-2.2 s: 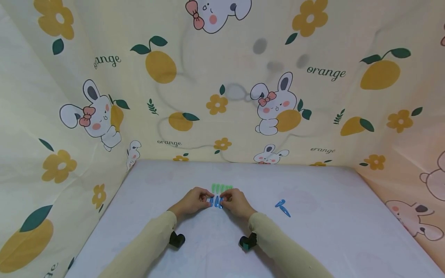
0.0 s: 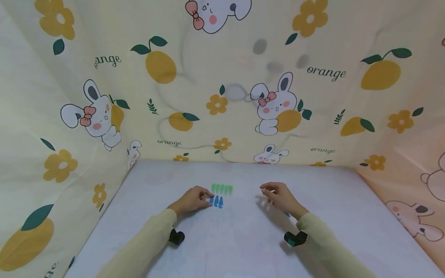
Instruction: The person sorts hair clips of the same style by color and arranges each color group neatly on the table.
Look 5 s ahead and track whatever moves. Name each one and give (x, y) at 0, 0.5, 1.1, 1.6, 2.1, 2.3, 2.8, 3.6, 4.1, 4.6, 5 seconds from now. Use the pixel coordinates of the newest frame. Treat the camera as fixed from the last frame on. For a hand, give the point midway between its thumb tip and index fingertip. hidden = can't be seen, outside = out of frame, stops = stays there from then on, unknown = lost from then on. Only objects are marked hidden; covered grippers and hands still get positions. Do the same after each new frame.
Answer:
blue hair clip: (285, 211) (285, 211) (285, 210) (283, 206) (273, 206) (272, 206) (266, 201) (237, 205) (228, 204) stops
right hand: (265, 190) (282, 196) (285, 206) (284, 203) (280, 204) (278, 204) (268, 198) (241, 201) (232, 201) stops

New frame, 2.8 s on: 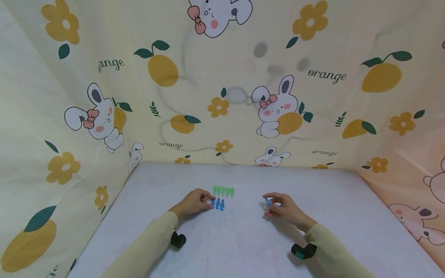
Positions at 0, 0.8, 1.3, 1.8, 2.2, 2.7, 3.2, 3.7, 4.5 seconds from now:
blue hair clip: (268, 203) (239, 207) (229, 206) stops
right hand: (269, 201) (242, 204) (233, 204) (231, 203) (230, 204) (230, 204) (230, 204) (230, 203) (236, 202)

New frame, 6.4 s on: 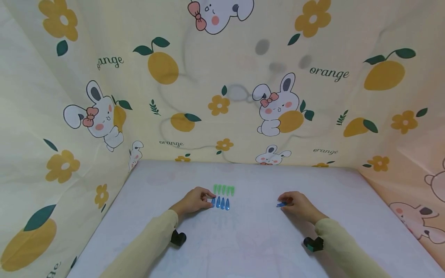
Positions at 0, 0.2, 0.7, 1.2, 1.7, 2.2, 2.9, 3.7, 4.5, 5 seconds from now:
blue hair clip: (282, 205) (279, 203) (279, 201) (281, 196) (275, 198) (261, 201) (239, 205) (233, 204) stops
right hand: (284, 205) (284, 203) (283, 203) (284, 197) (276, 195) (263, 197) (242, 201) (236, 201) stops

